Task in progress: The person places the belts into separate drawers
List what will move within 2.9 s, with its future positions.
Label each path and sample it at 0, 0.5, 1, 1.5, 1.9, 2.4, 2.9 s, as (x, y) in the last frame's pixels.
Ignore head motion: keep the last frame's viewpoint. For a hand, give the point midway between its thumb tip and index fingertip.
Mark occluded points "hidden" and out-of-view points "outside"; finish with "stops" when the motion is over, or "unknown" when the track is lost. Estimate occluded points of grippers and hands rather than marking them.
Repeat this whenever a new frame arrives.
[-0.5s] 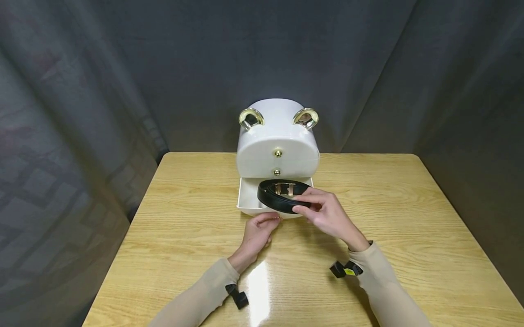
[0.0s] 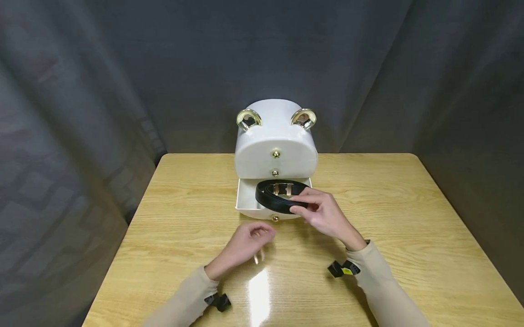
left hand: (275, 231) (236, 190) (239, 192) stops
right hand: (293, 208) (292, 206) (290, 203) (285, 200) (282, 200) (281, 201) unknown

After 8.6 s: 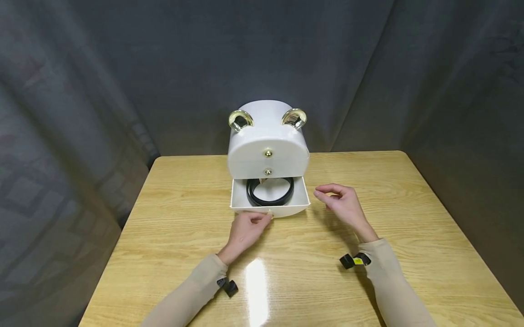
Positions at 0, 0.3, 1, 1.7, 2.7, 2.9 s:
white drawer with gold knob: (270, 198) (270, 197) (268, 194) (269, 191) (269, 187) hidden
left hand: (274, 219) (275, 216) (273, 210) (274, 205) (272, 197) unknown
right hand: (320, 192) (321, 192) (321, 193) (322, 194) (332, 202) unknown

